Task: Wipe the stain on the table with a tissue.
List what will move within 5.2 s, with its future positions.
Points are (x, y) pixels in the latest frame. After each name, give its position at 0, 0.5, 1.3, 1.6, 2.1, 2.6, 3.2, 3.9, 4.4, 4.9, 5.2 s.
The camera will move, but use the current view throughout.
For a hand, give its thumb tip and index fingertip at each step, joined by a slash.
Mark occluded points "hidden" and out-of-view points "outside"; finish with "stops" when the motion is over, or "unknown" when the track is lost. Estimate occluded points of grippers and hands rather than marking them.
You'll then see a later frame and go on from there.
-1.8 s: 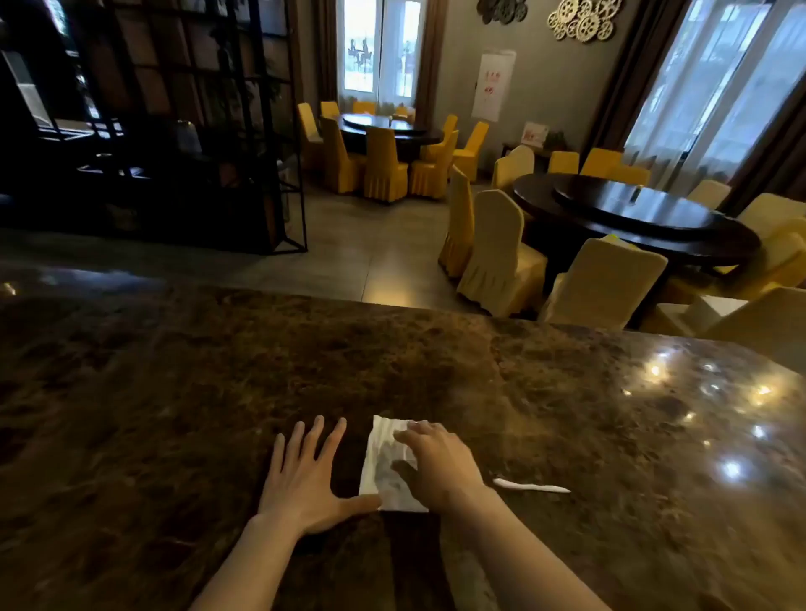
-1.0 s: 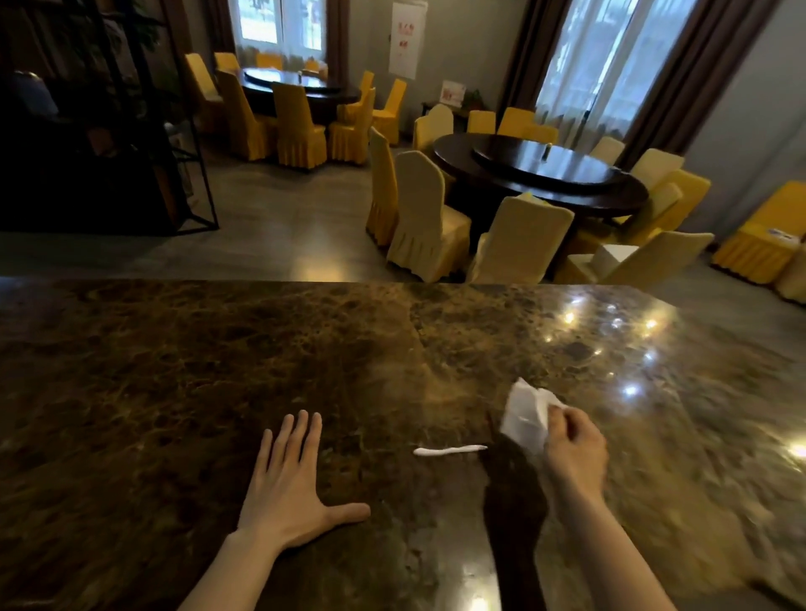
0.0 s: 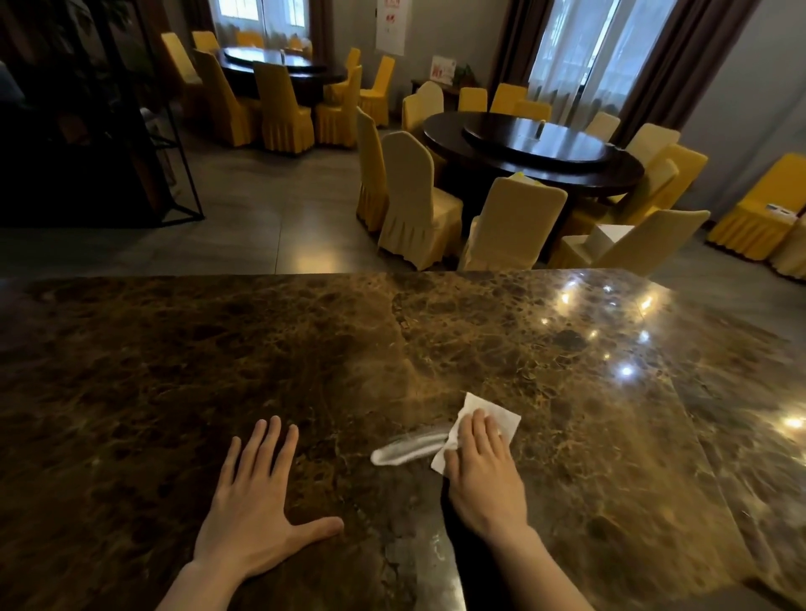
white paper tissue: (479, 428) (439, 431) (438, 430) (439, 420) (434, 425) (418, 442) (423, 413) (378, 435) (446, 419) (428, 406) (394, 423)
right hand: (453, 443)/(470, 410) (450, 442)/(471, 409) (438, 459)/(427, 440) (439, 466)/(422, 432) (441, 466)/(418, 435) (417, 467)/(411, 468) (434, 429)/(417, 415) (380, 459)/(367, 445) (450, 442)/(434, 433) (421, 439)/(405, 424) (403, 442)/(378, 440)

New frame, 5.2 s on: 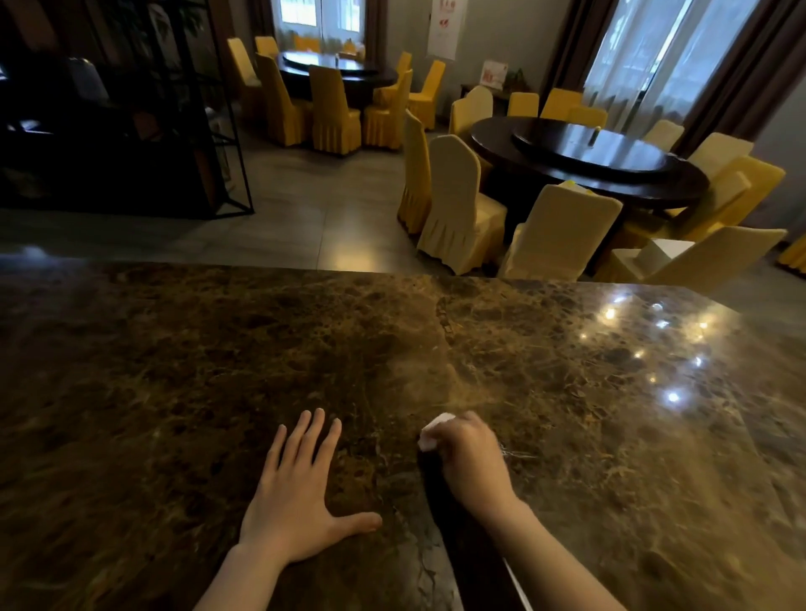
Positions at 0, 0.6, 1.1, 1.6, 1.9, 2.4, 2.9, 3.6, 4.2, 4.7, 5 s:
white paper tissue: (437, 427) (441, 428) (394, 429) (408, 447) (409, 462) (452, 459) (465, 456) (465, 457) (494, 432) (550, 421) (542, 419)
right hand: (446, 448)/(421, 443) (446, 443)/(430, 434) (407, 424)/(395, 420) (421, 450)/(407, 445) (410, 492)/(395, 488) (440, 494)/(438, 494) (473, 477)/(463, 476) (476, 459)/(461, 450) (504, 434)/(490, 415) (559, 420)/(550, 413) (550, 430)/(537, 424)

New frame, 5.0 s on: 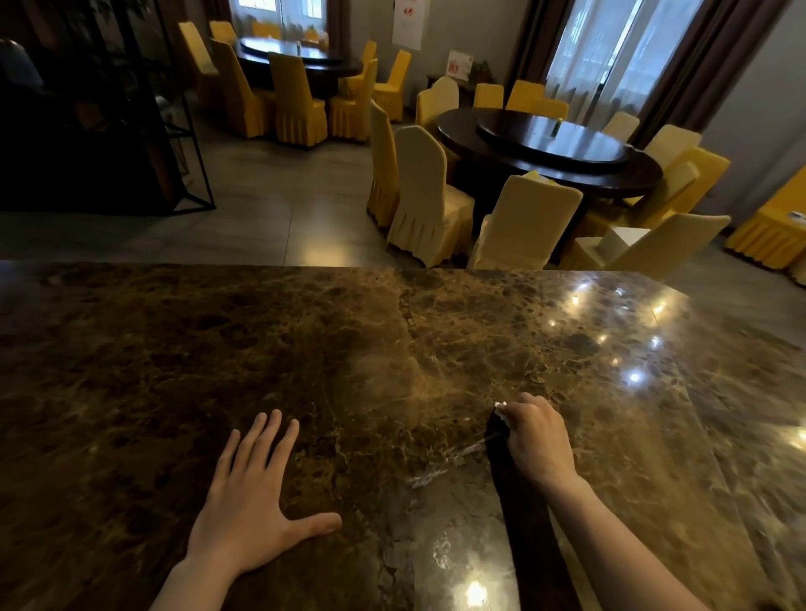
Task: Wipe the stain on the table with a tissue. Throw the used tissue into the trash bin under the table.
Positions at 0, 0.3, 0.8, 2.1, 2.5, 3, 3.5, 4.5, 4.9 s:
white paper tissue: (501, 407) (498, 411) (407, 474) (493, 408) (399, 470) (480, 409) (460, 410) (463, 424) (466, 429)
right hand: (510, 417)/(497, 413) (506, 416)/(495, 410) (410, 472)/(403, 462) (500, 415)/(490, 410) (402, 468)/(394, 463) (490, 413)/(481, 409) (458, 415)/(464, 417) (475, 437)/(470, 438) (467, 435)/(472, 438)

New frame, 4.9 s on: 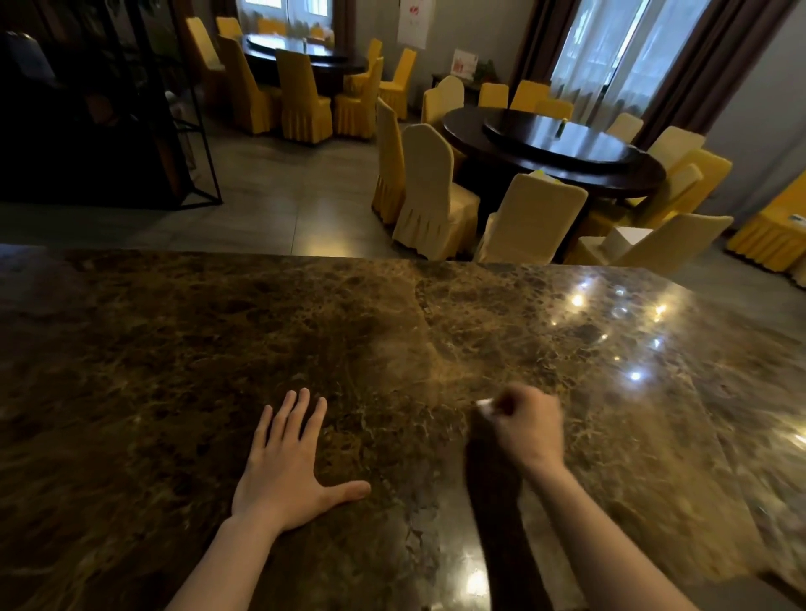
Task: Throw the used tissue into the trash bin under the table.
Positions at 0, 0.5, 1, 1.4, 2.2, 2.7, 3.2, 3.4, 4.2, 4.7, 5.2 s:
white paper tissue: (485, 407) (412, 427) (376, 439) (459, 403) (420, 400) (434, 416) (442, 414) (469, 409) (471, 587) outside hidden
left hand: (371, 480)/(320, 389) (370, 481)/(319, 390) (370, 482)/(318, 390) (371, 483)/(321, 391) (369, 483)/(320, 391) (370, 482)/(319, 391) (369, 481)/(320, 391) (370, 481)/(320, 389) (377, 484)/(333, 400) (404, 532)/(348, 442) (404, 542)/(347, 450)
right hand: (486, 413)/(491, 415) (411, 428)/(422, 436) (380, 442)/(382, 448) (477, 416)/(467, 414) (432, 400)/(426, 398) (449, 425)/(450, 430) (453, 419)/(451, 422) (486, 419)/(479, 417) (477, 581)/(457, 566) outside outside

